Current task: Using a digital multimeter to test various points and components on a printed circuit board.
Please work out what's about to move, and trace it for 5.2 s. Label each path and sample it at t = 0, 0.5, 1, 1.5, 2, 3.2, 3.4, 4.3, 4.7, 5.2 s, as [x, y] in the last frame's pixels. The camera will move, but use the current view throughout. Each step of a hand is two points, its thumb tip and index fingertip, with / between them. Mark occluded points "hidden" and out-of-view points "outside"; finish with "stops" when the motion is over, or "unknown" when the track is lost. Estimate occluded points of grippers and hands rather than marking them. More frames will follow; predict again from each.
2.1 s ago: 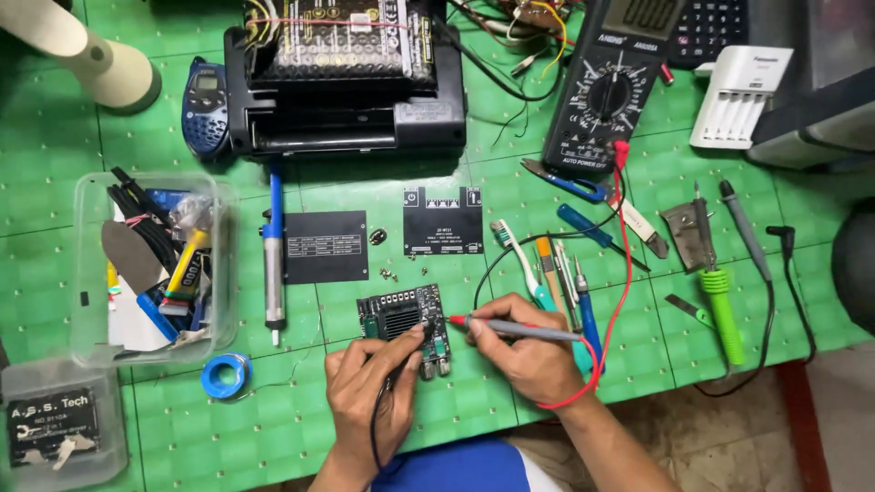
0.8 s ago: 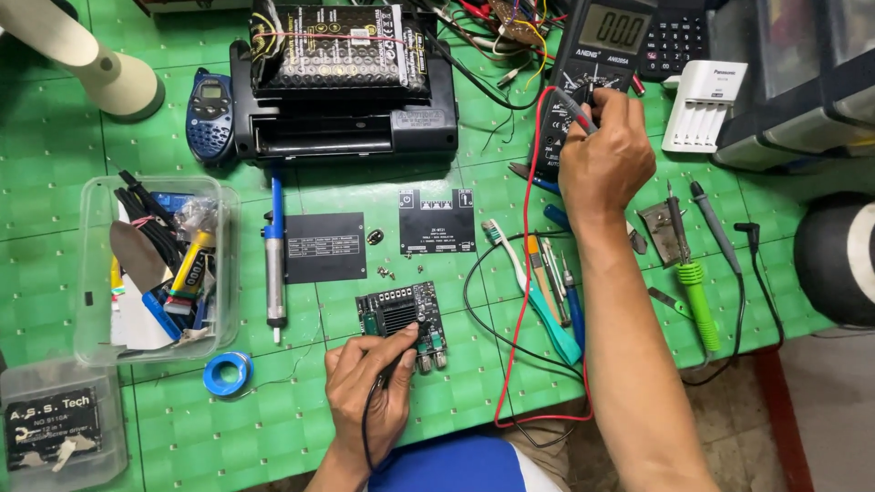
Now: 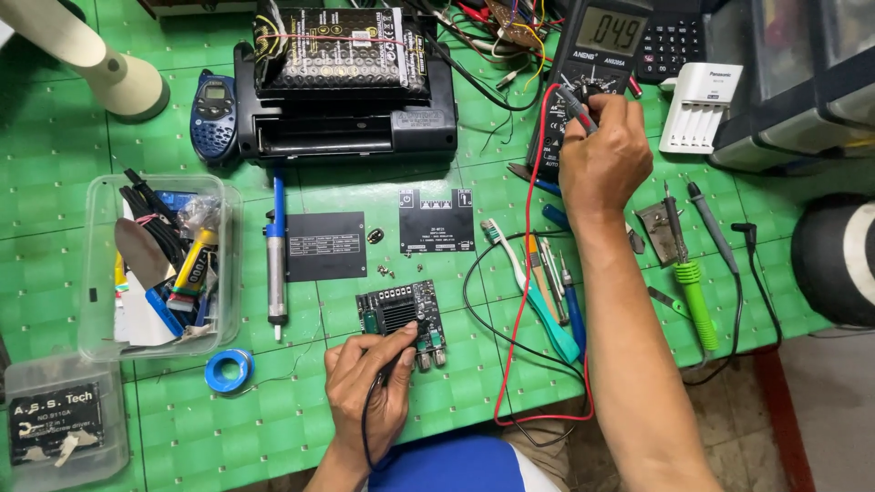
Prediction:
red and grey multimeter probe: [578, 109] [581, 106] [647, 248] [518, 326] [505, 333] stops
right hand: [584, 123]/[595, 108] [584, 112]/[596, 112] [641, 195]/[613, 165] [471, 316]/[471, 306] [458, 327]/[458, 318] [458, 334]/[460, 327] stops

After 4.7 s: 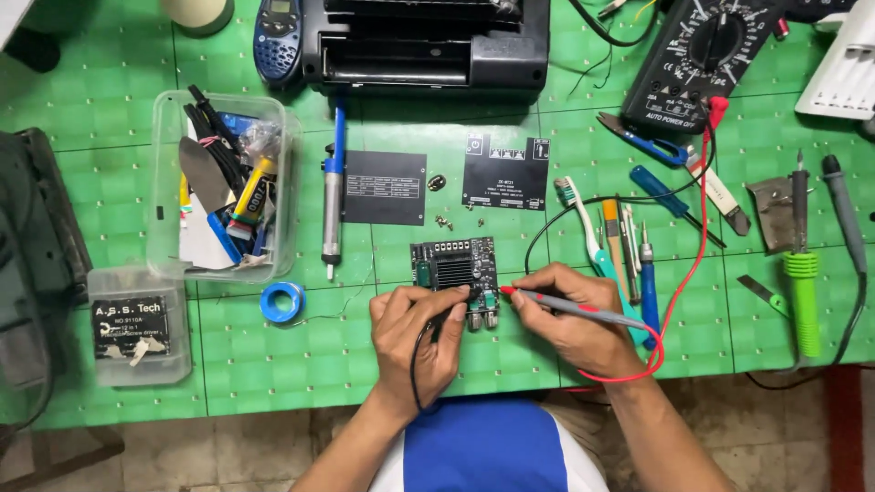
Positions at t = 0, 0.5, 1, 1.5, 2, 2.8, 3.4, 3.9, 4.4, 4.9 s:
red and grey multimeter probe: [567, 306] [566, 306] [565, 309] [571, 312] [554, 323] [524, 462] [471, 427] [481, 421] [584, 456] [607, 357]
black multimeter probe: [442, 316] [441, 316] [443, 318] [439, 317] [438, 323] [430, 330] [446, 352] [448, 355] [409, 326] [405, 307]
left hand: [462, 303]/[466, 291] [460, 303]/[466, 292] [463, 303]/[469, 292] [461, 307]/[464, 293] [461, 311]/[462, 294] [449, 305]/[451, 285] [435, 322]/[443, 294] [436, 332]/[447, 299] [425, 312]/[416, 286] [405, 319]/[415, 288]
right hand: [514, 296]/[516, 291] [513, 295]/[515, 290] [514, 297]/[514, 294] [519, 297]/[521, 290] [506, 308]/[503, 291] [493, 375]/[487, 367] [447, 380]/[455, 391] [449, 384]/[458, 397] [551, 406]/[516, 367] [567, 321]/[555, 302]

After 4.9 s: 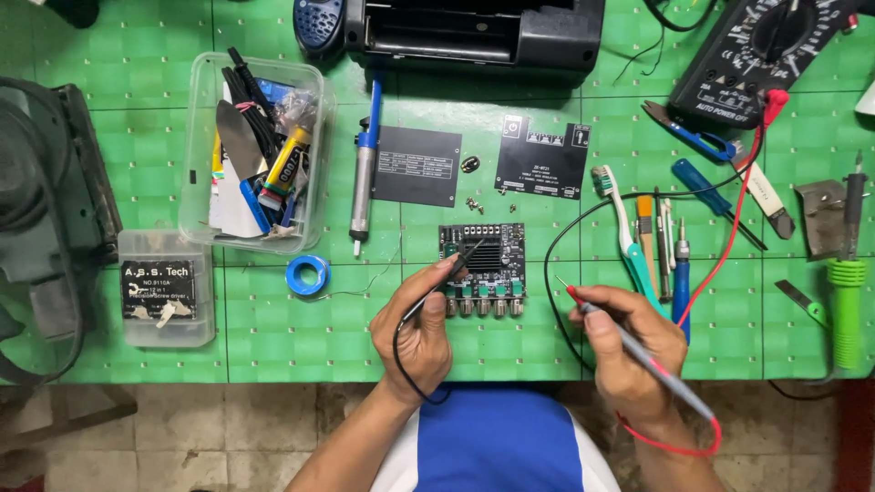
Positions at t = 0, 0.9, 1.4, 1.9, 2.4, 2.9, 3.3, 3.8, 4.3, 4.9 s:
red and grey multimeter probe: [637, 351] [621, 286] [612, 284] [609, 288] [607, 289] [600, 287] stops
black multimeter probe: [435, 286] [448, 291] [457, 296] [480, 296] [483, 299] [487, 301] stops
left hand: [435, 297]/[446, 268] [456, 290]/[465, 276] [477, 286]/[482, 270] [501, 282]/[504, 267] [506, 284]/[507, 268] [510, 286]/[513, 266] stops
right hand: [598, 312]/[585, 292] [569, 270]/[571, 262] [560, 265]/[562, 262] [555, 267]/[557, 261] stops

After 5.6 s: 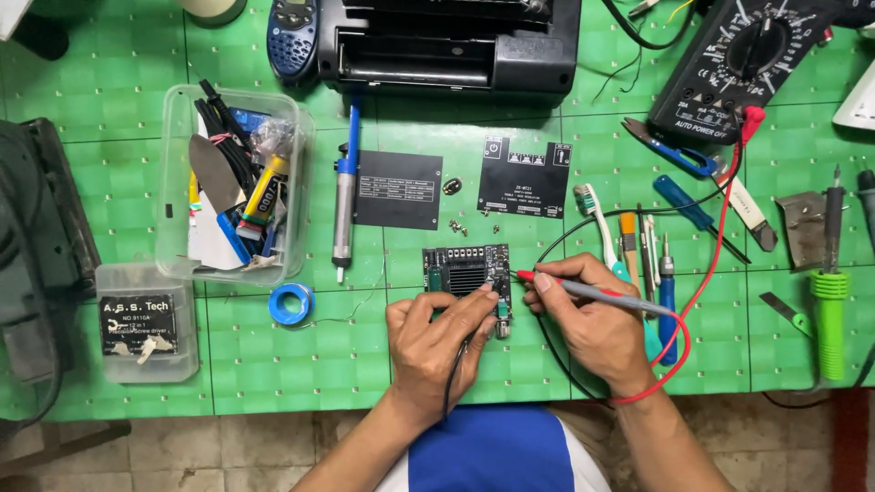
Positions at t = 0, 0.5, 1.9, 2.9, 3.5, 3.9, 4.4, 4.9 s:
red and grey multimeter probe: [593, 292] [597, 292] [736, 57] [736, 45] [733, 42] [732, 44] [843, 211] [657, 285]
black multimeter probe: [469, 336] [470, 335] [465, 336] [466, 337] [467, 339] [466, 339] [464, 341] [425, 351]
left hand: [493, 313]/[495, 294] [493, 311]/[496, 291] [492, 318]/[495, 298] [494, 318]/[495, 297] [492, 317]/[494, 297] [491, 319]/[493, 297] [490, 320]/[492, 299] [446, 335]/[448, 314]
right hand: [540, 278]/[537, 274] [542, 276]/[539, 274] [742, 58]/[783, 62] [745, 68]/[768, 69] [754, 51]/[768, 64] [756, 54]/[767, 65] outside/[807, 115] [599, 280]/[605, 260]

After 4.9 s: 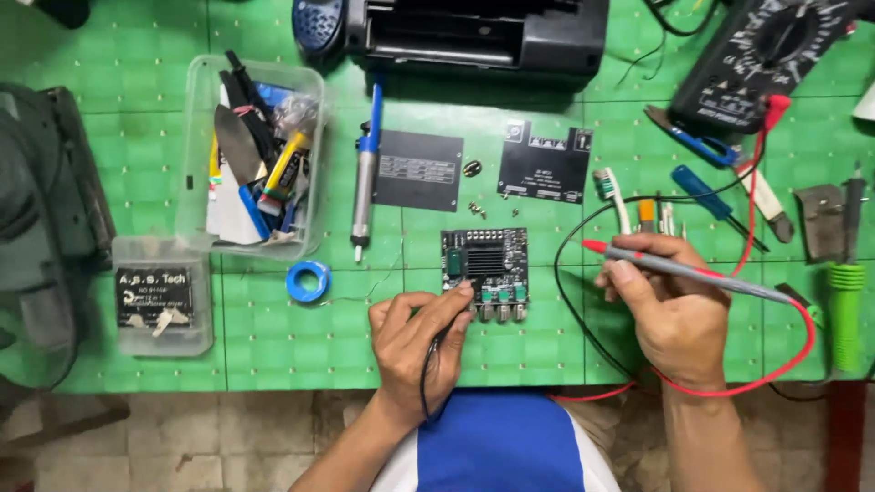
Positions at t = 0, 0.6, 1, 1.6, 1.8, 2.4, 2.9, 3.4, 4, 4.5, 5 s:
red and grey multimeter probe: [677, 269] [619, 283] [614, 285] [608, 287] stops
black multimeter probe: [444, 328] [436, 311] [454, 322] [470, 320] stops
left hand: [466, 312]/[468, 292] [449, 311]/[454, 287] [476, 309]/[481, 296] [493, 304]/[498, 293] stops
right hand: [618, 264]/[624, 244] [574, 279]/[574, 276] [563, 281]/[566, 280] [558, 282]/[561, 281] stops

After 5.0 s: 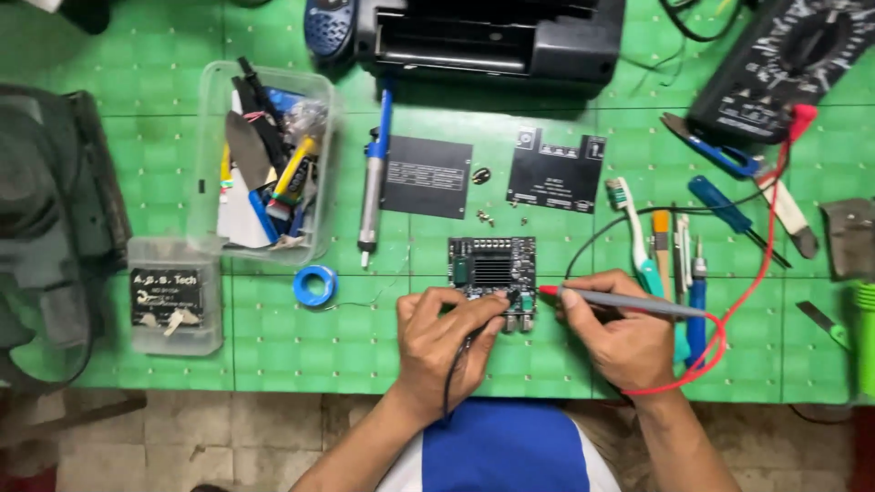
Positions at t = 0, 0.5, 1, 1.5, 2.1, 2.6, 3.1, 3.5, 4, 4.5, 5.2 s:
red and grey multimeter probe: [618, 302] [622, 302] [633, 300] [637, 301] [631, 306] [548, 310] [546, 308] [546, 307] [545, 309] [548, 308] [562, 304]
black multimeter probe: [474, 331] [473, 334] [460, 335] [405, 326] [408, 329] [416, 326] stops
left hand: [500, 316]/[505, 304] [499, 315]/[504, 305] [485, 316]/[492, 305] [412, 322]/[424, 302] [416, 321]/[428, 309] [430, 315]/[441, 306] [428, 311]/[441, 302] [431, 311]/[442, 302] [436, 310]/[446, 301] [429, 312]/[442, 304] [440, 313]/[450, 302]
right hand: [567, 292]/[569, 289] [567, 293]/[569, 290] [581, 291]/[585, 291] [585, 293]/[590, 289] [579, 297]/[583, 289] [500, 297]/[500, 293] [497, 295]/[499, 291] [498, 298]/[499, 292] [497, 302]/[501, 293] [501, 301]/[505, 294] [511, 294]/[515, 287]

